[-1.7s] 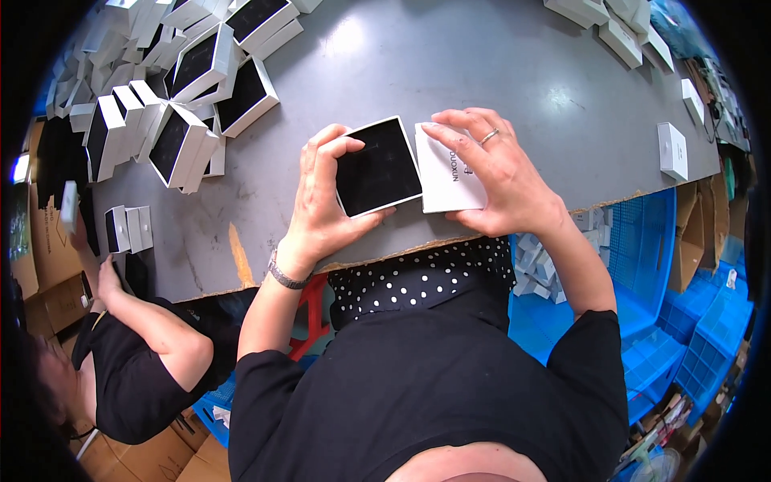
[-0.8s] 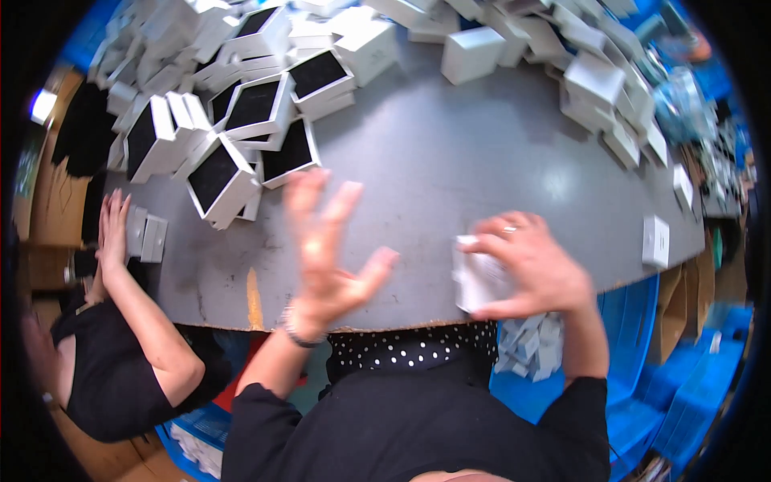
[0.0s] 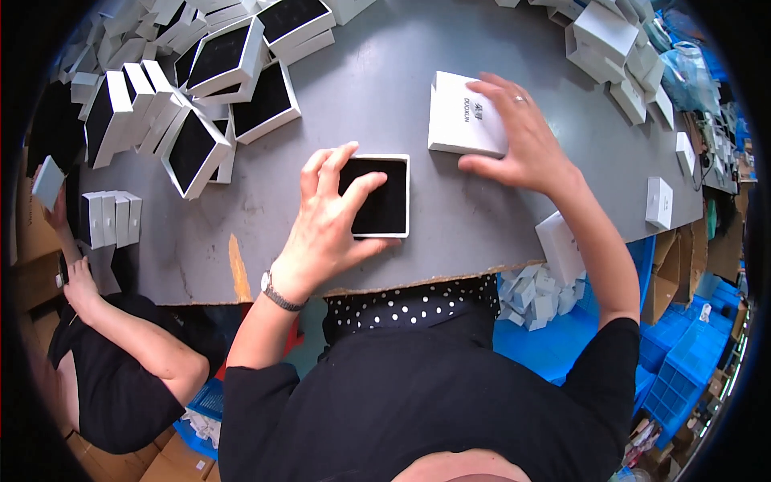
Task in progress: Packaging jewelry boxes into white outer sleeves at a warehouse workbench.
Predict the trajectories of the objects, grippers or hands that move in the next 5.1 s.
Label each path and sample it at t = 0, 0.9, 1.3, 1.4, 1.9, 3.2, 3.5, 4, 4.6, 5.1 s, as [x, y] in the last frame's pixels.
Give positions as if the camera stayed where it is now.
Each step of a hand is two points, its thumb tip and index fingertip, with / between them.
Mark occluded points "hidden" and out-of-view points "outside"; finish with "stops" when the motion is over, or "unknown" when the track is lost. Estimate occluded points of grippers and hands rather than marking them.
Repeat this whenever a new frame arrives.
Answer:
white box tray with black insert: [373, 196] [402, 230] hidden hidden hidden hidden hidden hidden hidden hidden
white printed box sleeve: [467, 114] [457, 236] [455, 219] [502, 214] hidden hidden hidden hidden hidden hidden
white box tray with black insert: [195, 151] [195, 151] [195, 151] [195, 151] [211, 163] [418, 211] [417, 215] hidden hidden hidden
white printed box sleeve: [604, 34] [604, 34] [604, 34] [604, 34] [607, 26] [471, 200] [463, 206] [536, 191] hidden hidden
white box tray with black insert: [265, 102] [265, 102] [265, 102] [265, 102] [265, 102] [265, 102] [265, 102] [265, 102] [393, 163] [416, 175]
white printed box sleeve: hidden hidden hidden hidden hidden hidden [590, 21] [590, 21] [563, 19] [505, 199]
left hand: [375, 239]/[380, 177] [406, 263]/[382, 167] [462, 239]/[418, 139] [393, 208]/[365, 134] [225, 196]/[205, 179] [404, 253]/[398, 217] [433, 223]/[377, 131] [377, 161]/[365, 102] [383, 203]/[373, 163] [406, 231]/[388, 175]
right hand: [472, 158]/[477, 98] [466, 240]/[442, 191] [447, 241]/[429, 180] [486, 240]/[479, 179] [602, 54]/[610, 30] [468, 226]/[456, 145] [465, 238]/[448, 160] [521, 233]/[538, 161] [570, 48]/[571, 19] [495, 228]/[522, 148]

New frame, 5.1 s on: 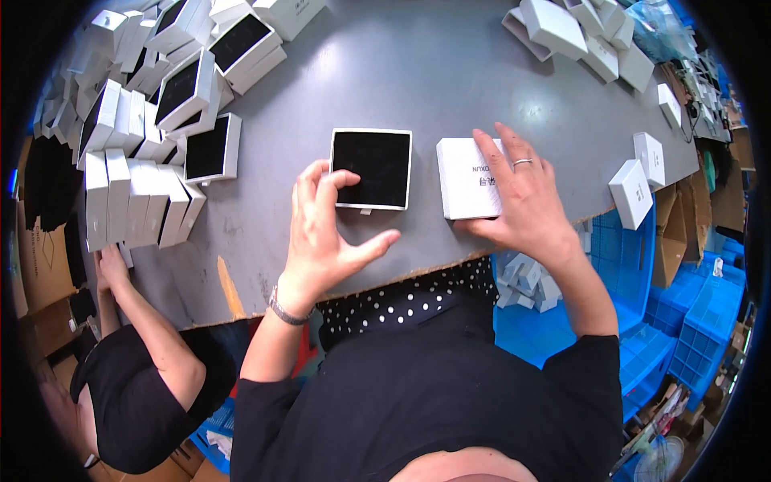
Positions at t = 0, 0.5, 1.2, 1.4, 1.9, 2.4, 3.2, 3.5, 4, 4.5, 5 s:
white box tray with black insert: [371, 170] [384, 177] [413, 212] [406, 221] hidden hidden hidden hidden hidden hidden hidden
white printed box sleeve: [470, 178] [487, 197] [476, 208] [462, 216] [477, 175] hidden hidden hidden hidden hidden hidden
white box tray with black insert: [211, 149] [211, 149] [211, 149] [211, 149] [211, 149] [290, 183] [354, 198] [347, 146] [359, 192] [402, 208] [415, 230]
white printed box sleeve: [525, 34] [525, 34] [525, 34] [525, 34] [525, 34] [525, 34] [510, 125] [469, 138] [455, 172] [438, 212] [439, 210]
white printed box sleeve: [554, 27] [554, 27] [554, 27] [554, 27] [554, 27] [546, 12] [469, 109] stops
left hand: [379, 228]/[348, 175] [385, 211]/[357, 161] [390, 252]/[409, 185] [394, 256]/[420, 177] [330, 164]/[300, 120] [302, 207]/[284, 182] [349, 234]/[336, 176] [342, 185]/[336, 124] [357, 225]/[350, 163] [393, 236]/[400, 179] [407, 251]/[415, 176]
right hand: [471, 211]/[483, 123] [479, 235]/[475, 197] [482, 247]/[472, 222] [473, 254]/[458, 231] [482, 219]/[462, 168] [531, 53]/[537, 15] [538, 135]/[555, 112] [460, 187]/[485, 124] [458, 216]/[455, 153] [443, 251]/[430, 186] [440, 247]/[419, 181]

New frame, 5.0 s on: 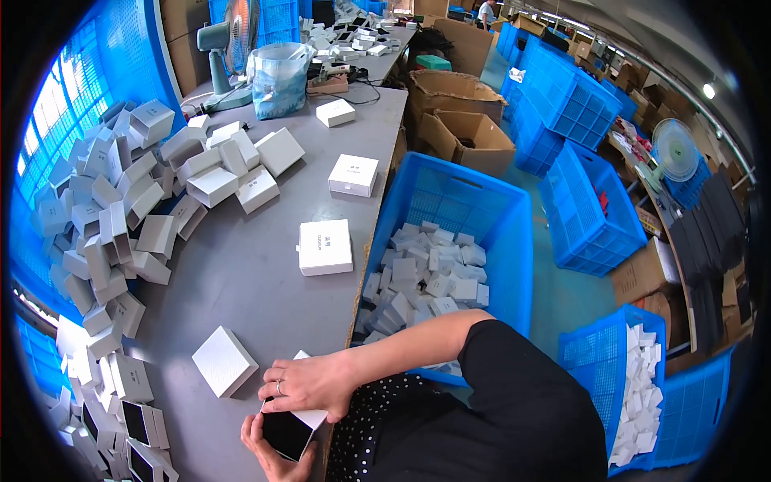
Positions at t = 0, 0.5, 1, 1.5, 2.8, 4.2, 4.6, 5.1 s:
white printed box sleeve: [307, 398] [302, 397] [311, 403] [284, 400] hidden hidden hidden hidden
white printed box sleeve: [224, 361] [224, 361] [224, 361] [224, 361] [259, 372] [280, 388] [285, 391] [286, 397]
white box tray with black insert: [143, 464] [143, 464] [143, 464] [143, 464] [236, 433] [286, 425] stops
left hand: [313, 439]/[258, 411] [305, 445]/[261, 408] [318, 443]/[267, 404] [293, 411]/[243, 389] [287, 450]/[243, 437] [315, 445]/[274, 406] [311, 438]/[250, 397] [322, 425]/[238, 389]
right hand: [329, 415]/[268, 407] [325, 411]/[264, 379] [333, 413]/[270, 399] [315, 407]/[262, 389] [305, 381]/[241, 357] [325, 383]/[258, 379] [328, 389]/[263, 379] [323, 400]/[257, 384]

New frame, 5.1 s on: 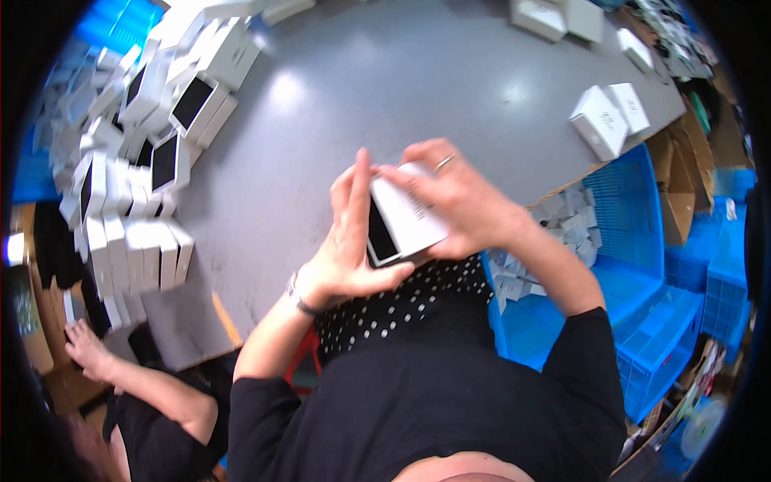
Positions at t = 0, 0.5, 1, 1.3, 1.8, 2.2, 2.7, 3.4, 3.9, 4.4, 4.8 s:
white printed box sleeve: [412, 210] [537, 76] hidden hidden hidden hidden hidden hidden hidden hidden hidden
white box tray with black insert: [196, 104] [196, 104] [225, 119] [262, 153] [366, 226] [370, 212] [366, 221] hidden hidden hidden hidden
white box tray with black insert: [217, 122] [232, 130] [247, 138] [296, 155] [280, 148] [280, 148] [280, 148] [302, 179] [291, 190] [318, 218] [323, 219]
white printed box sleeve: [538, 17] [538, 17] [513, 20] [477, 101] [471, 136] [433, 211] [400, 215] hidden hidden hidden hidden
white printed box sleeve: hidden [438, 12] [438, 12] [438, 12] [438, 12] [438, 12] [438, 12] [426, 22] [466, 90] [373, 188] [367, 188]
left hand: [403, 264]/[356, 152] [300, 142]/[264, 89] [242, 160]/[222, 130] [296, 180]/[247, 162] [336, 259]/[368, 228] [376, 250]/[356, 217] [415, 257]/[351, 162] [299, 227]/[312, 160] [315, 225]/[300, 181] [333, 243]/[314, 198] [339, 247]/[324, 193]
right hand: [422, 239]/[384, 166] [515, 104]/[533, 62] [499, 35]/[514, 11] [501, 140]/[488, 110] [480, 183]/[480, 119] [446, 240]/[424, 194] [419, 247]/[393, 203] [430, 47]/[436, 11] [469, 129]/[461, 62] [397, 210]/[354, 160] [396, 217]/[350, 167]

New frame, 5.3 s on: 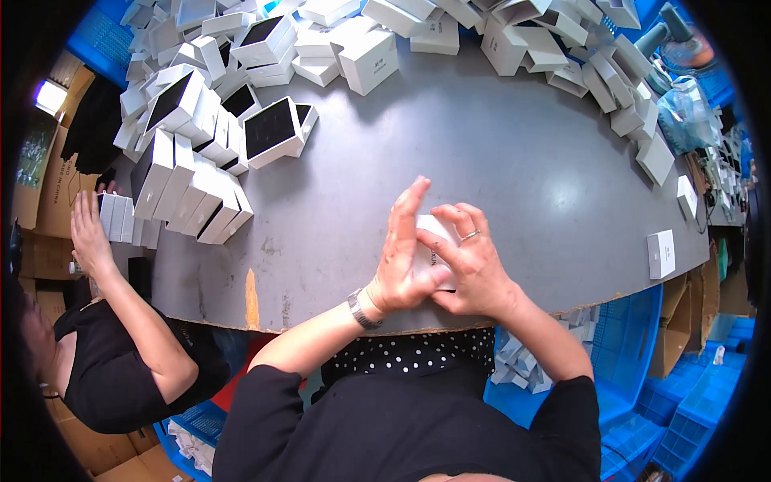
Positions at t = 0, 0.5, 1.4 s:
white printed box sleeve: [434, 251] [553, 271] [553, 271]
white box tray with black insert: [273, 131] [275, 131] [379, 238]
left hand: [446, 283]/[419, 183] [309, 153]/[282, 120] [378, 270]/[370, 214]
right hand: [437, 286]/[419, 234] [411, 102]/[386, 62] [466, 269]/[447, 202]

